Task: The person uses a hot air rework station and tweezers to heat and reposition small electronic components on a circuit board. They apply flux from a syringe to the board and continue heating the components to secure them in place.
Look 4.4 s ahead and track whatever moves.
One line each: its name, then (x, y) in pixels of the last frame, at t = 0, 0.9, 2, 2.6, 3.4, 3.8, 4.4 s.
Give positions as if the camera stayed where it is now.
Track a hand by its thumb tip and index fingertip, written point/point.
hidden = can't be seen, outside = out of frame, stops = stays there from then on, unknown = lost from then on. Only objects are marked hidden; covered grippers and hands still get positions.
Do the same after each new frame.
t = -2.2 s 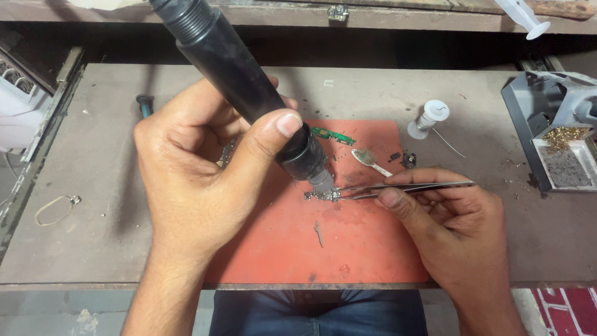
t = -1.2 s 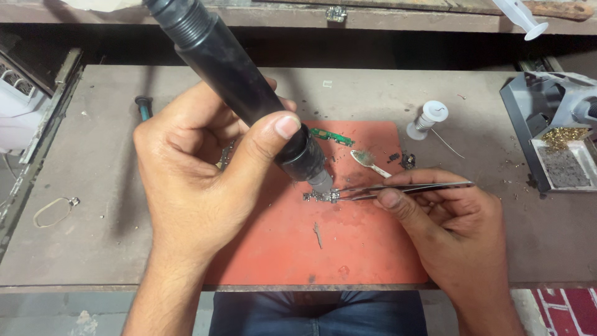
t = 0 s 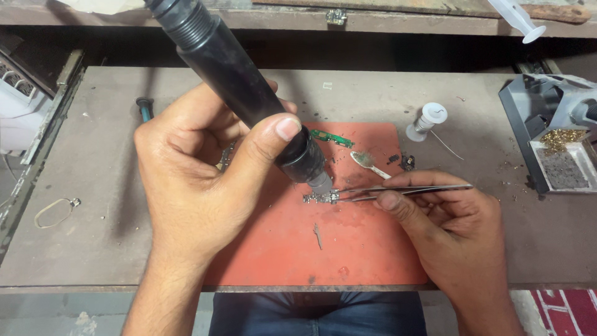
left hand: (289, 121)/(277, 101) (288, 122)/(277, 104) (287, 128)/(275, 111) (289, 125)/(277, 107) (288, 126)/(276, 108) (287, 126)/(273, 114) (283, 129)/(270, 116)

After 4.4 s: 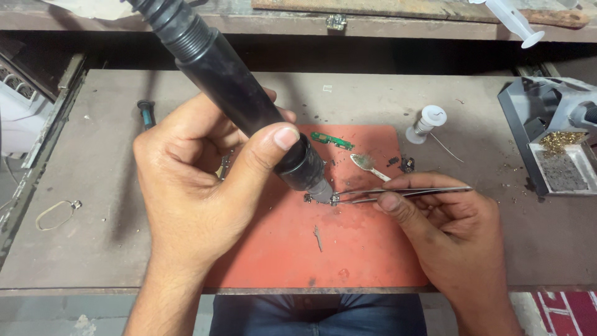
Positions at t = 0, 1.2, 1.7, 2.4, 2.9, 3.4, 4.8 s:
left hand: (287, 130)/(274, 117) (288, 128)/(276, 118) (284, 129)/(273, 115) (285, 131)/(274, 118) (279, 118)/(270, 116) (282, 119)/(274, 118) (278, 125)/(267, 114)

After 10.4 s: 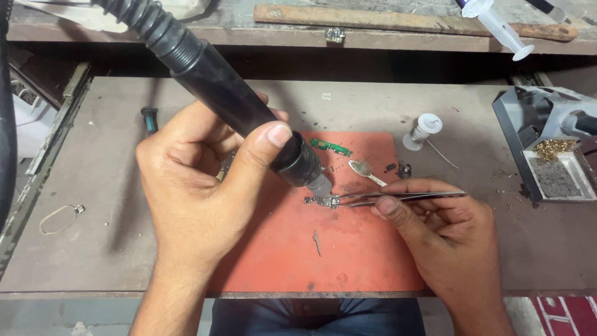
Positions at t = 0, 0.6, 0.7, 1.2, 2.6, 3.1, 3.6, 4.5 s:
metal tweezers: (402, 197) (402, 196) (402, 196) (402, 196) (403, 194) (403, 194) (405, 194) (457, 154)
right hand: (385, 204)/(387, 190) (385, 204)/(387, 190) (386, 205)/(387, 190) (385, 204)/(387, 191) (386, 203)/(388, 188) (387, 203)/(388, 189) (387, 203)/(386, 185) (426, 159)/(439, 144)

